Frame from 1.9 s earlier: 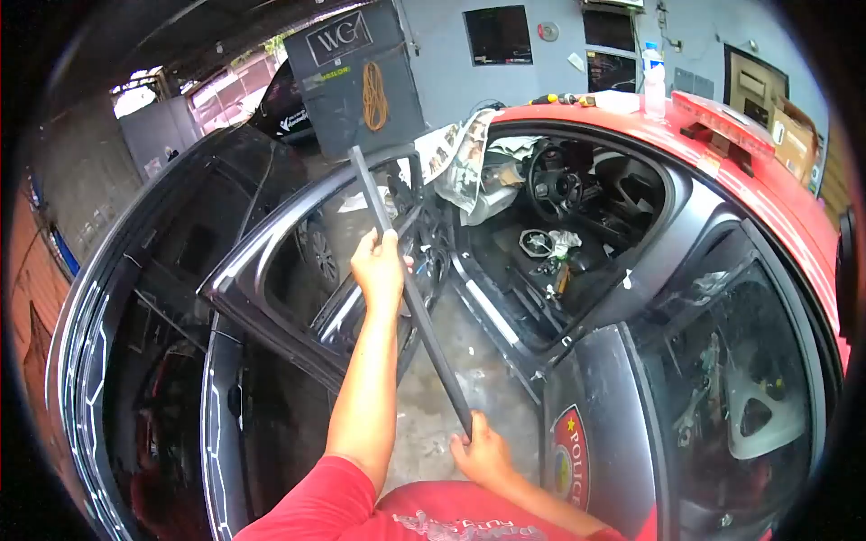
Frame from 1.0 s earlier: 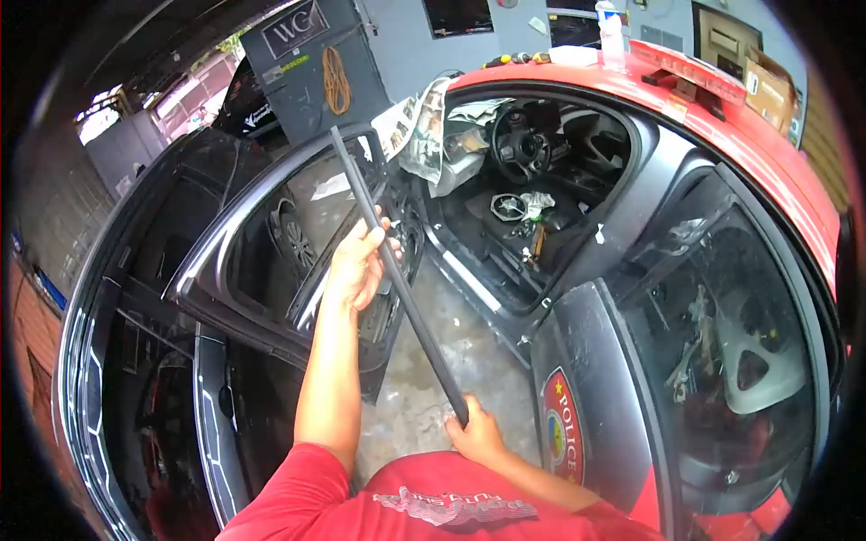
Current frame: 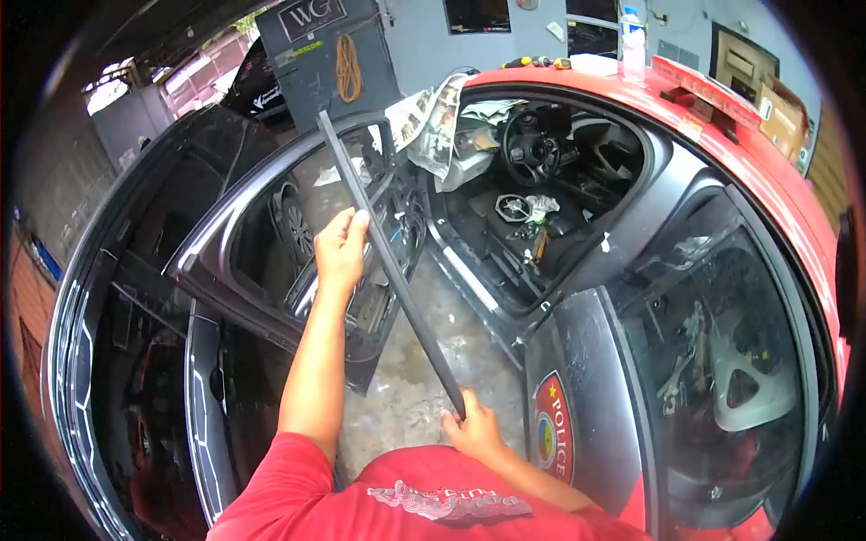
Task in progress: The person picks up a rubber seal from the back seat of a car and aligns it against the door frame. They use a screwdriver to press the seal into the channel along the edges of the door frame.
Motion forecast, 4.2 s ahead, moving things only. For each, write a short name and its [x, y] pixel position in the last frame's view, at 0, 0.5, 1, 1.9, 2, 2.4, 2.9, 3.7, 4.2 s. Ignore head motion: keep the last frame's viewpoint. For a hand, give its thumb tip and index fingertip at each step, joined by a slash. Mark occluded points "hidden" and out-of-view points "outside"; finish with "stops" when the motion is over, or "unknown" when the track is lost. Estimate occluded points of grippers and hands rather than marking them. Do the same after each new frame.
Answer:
long black rubber seal strip: [391, 268] [377, 283] [348, 313] [343, 315] [341, 316] [342, 325] [348, 324] [333, 329] [329, 317]
small white clip: hidden [374, 268] [340, 297] [352, 314] [353, 321] [359, 335] hidden hidden hidden
left hand: [366, 216]/[369, 213] [348, 248]/[351, 225] [298, 286]/[302, 290] [373, 359]/[375, 324] [371, 352]/[376, 335] [373, 358]/[376, 352] [383, 363]/[374, 361] [369, 364]/[368, 362] [372, 367]/[368, 364]
right hand: [445, 413]/[456, 392] [460, 411]/[469, 388] [456, 418]/[461, 396] [454, 419]/[461, 403] [447, 422]/[453, 405] [402, 368]/[407, 335] [381, 335]/[390, 332] [485, 242]/[482, 263] [460, 338]/[473, 277]

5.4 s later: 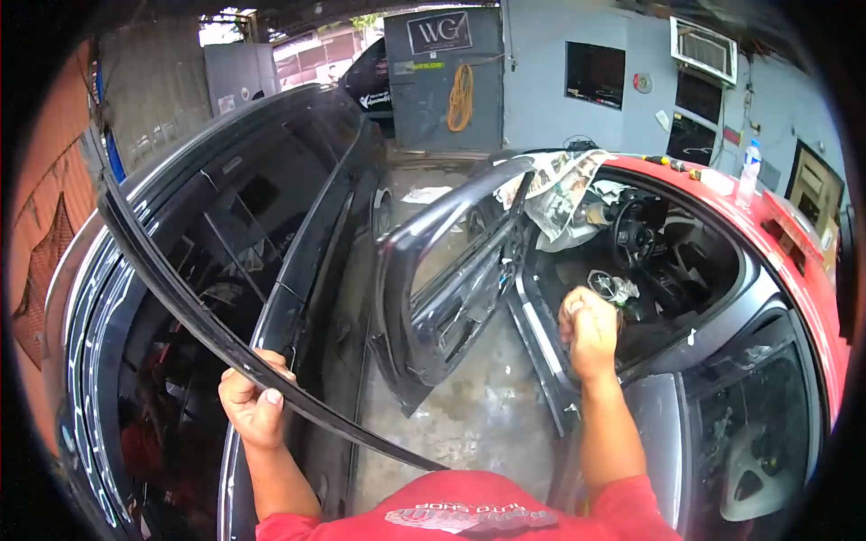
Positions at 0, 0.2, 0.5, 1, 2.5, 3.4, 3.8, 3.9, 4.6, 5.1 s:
long black rubber seal strip: [233, 352] [209, 322] [208, 283] [227, 261] [363, 159] [388, 162] [416, 158] [429, 158] [445, 160] [445, 159]
left hand: [282, 393]/[288, 377] [232, 355]/[246, 345] [213, 312]/[230, 305] [227, 281]/[241, 269] [351, 125]/[363, 126] [377, 120]/[388, 121] [411, 113]/[422, 115] [426, 110]/[435, 112] [448, 104]/[456, 109] [449, 108]/[458, 112]
right hand: [573, 303]/[567, 320] [513, 254]/[531, 285] [500, 206]/[498, 192] [349, 204]/[341, 195] [692, 266]/[689, 283] [453, 243]/[452, 239] [460, 254]/[460, 248] [452, 250]/[453, 244] [425, 225]/[451, 231] [436, 254]/[436, 258]

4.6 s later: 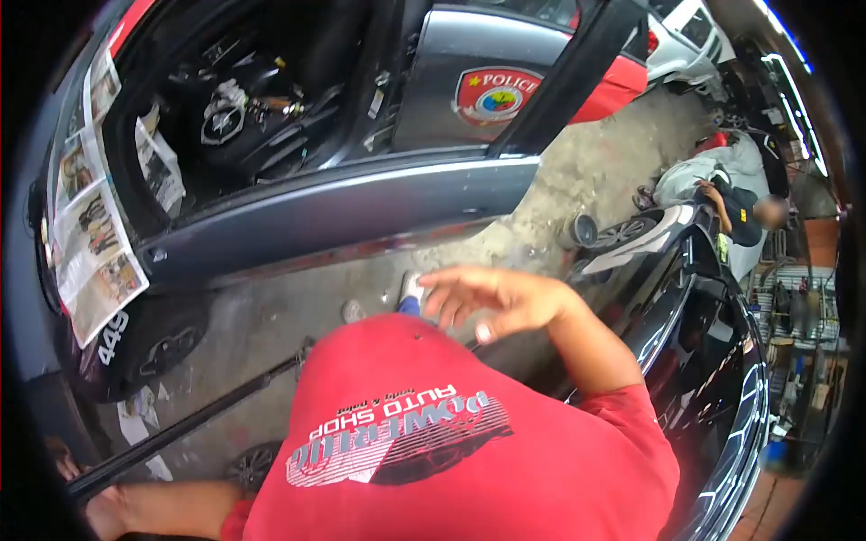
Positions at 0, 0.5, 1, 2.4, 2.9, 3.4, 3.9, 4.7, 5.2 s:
long black rubber seal strip: [152, 446] [140, 449] [131, 467] [104, 462] [96, 458] [60, 426] outside hidden hidden
right hand: [476, 339]/[426, 285] [423, 316]/[425, 314] [465, 309]/[471, 306] [445, 317]/[441, 323] [398, 310]/[402, 312] [258, 345]/[234, 298] [322, 157]/[331, 93] [145, 10]/outside [81, 88]/[134, 14]

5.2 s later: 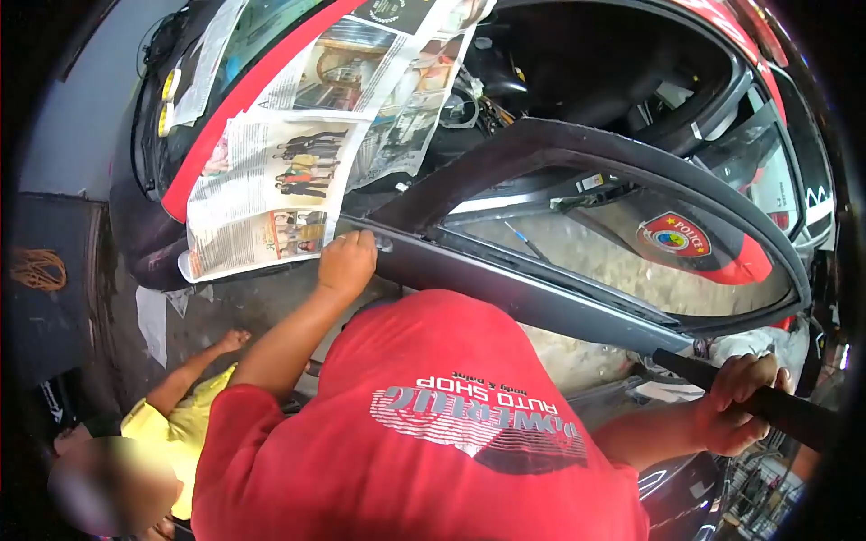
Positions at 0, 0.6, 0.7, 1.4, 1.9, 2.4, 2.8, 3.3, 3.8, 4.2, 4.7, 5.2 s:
long black rubber seal strip: [805, 419] [804, 402] [804, 400] [793, 413] [771, 439] [787, 440] [761, 455] [745, 477] [733, 480] [731, 480] [739, 461] [745, 466]
left hand: [367, 245]/[364, 247] [362, 264]/[354, 262] [357, 257]/[349, 254] [375, 266]/[374, 262] [390, 273]/[389, 258] [379, 245]/[379, 235] [367, 251]/[372, 238] [378, 248]/[378, 243] [372, 248]/[375, 244] [376, 250]/[375, 246] [349, 249]/[350, 245] [370, 256]/[366, 248]
right hand: [763, 434]/[787, 362] [762, 429]/[788, 350] [761, 426]/[787, 346] [748, 444]/[778, 352] [722, 468]/[764, 392] [720, 467]/[767, 386] [706, 483]/[749, 401] [688, 498]/[736, 430] [672, 507]/[725, 435] [665, 508]/[722, 433] [676, 491]/[727, 413] [684, 493]/[733, 413]

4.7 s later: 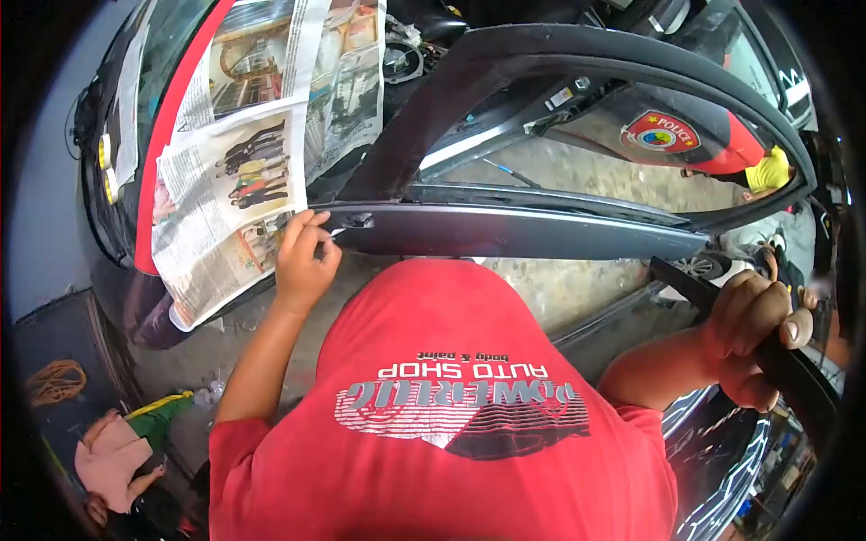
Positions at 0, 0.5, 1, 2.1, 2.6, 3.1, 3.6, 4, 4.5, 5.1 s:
long black rubber seal strip: [805, 385] [812, 392] [810, 397] [736, 68] [675, 123] [626, 183] [623, 262] [611, 249] [608, 227] [663, 229]
left hand: [327, 239]/[326, 235] [352, 239]/[346, 233] [348, 224]/[344, 220] [393, 353]/[392, 356] [435, 392]/[432, 385] [448, 371]/[435, 369] [477, 333]/[460, 347] [511, 332]/[497, 328] [607, 243]/[609, 218] [605, 227]/[604, 217]
right hand: [745, 426]/[788, 332] [754, 427]/[795, 333] [752, 432]/[793, 339] [726, 332]/[705, 297] [715, 322]/[703, 309] [720, 301]/[706, 286] [714, 299]/[707, 293] [702, 274]/[694, 275] [688, 245]/[686, 252] [685, 240]/[685, 236]

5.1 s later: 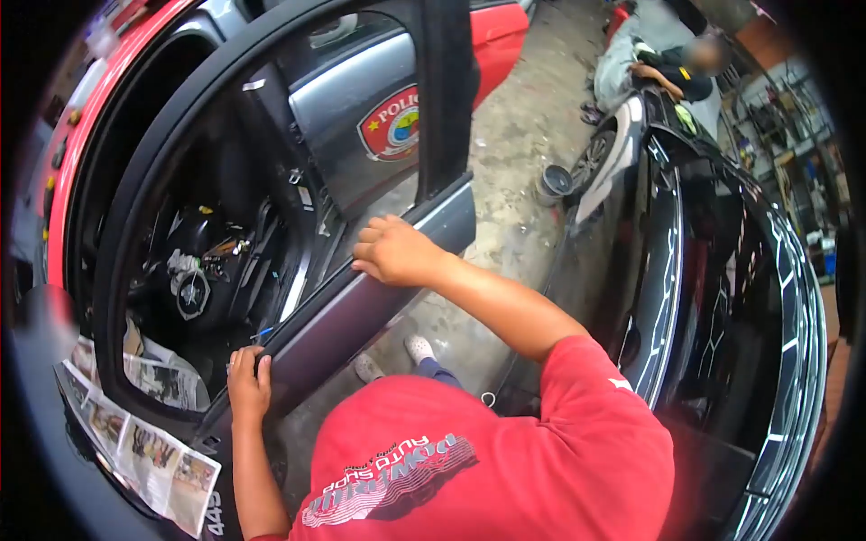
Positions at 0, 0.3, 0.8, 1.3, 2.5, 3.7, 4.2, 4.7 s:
long black rubber seal strip: [329, 289] [338, 285] [340, 282] [349, 324] [301, 437] [237, 482] [224, 419] [259, 393]
yellow and black screwdriver: [47, 193] [47, 193] [47, 193] [47, 193] [47, 193] [39, 235] hidden [338, 58]
left hand: [267, 359]/[262, 351] [282, 358]/[272, 345] [279, 359]/[269, 344] [286, 379]/[276, 366] [289, 478]/[285, 448] [235, 503]/[240, 485] [230, 495]/[232, 473] [233, 474]/[236, 457]
right hand: [361, 268]/[367, 258] [364, 270]/[371, 259] [367, 275]/[372, 255] [511, 202]/[511, 191] [470, 265]/[467, 260] [33, 244]/[31, 243] unknown

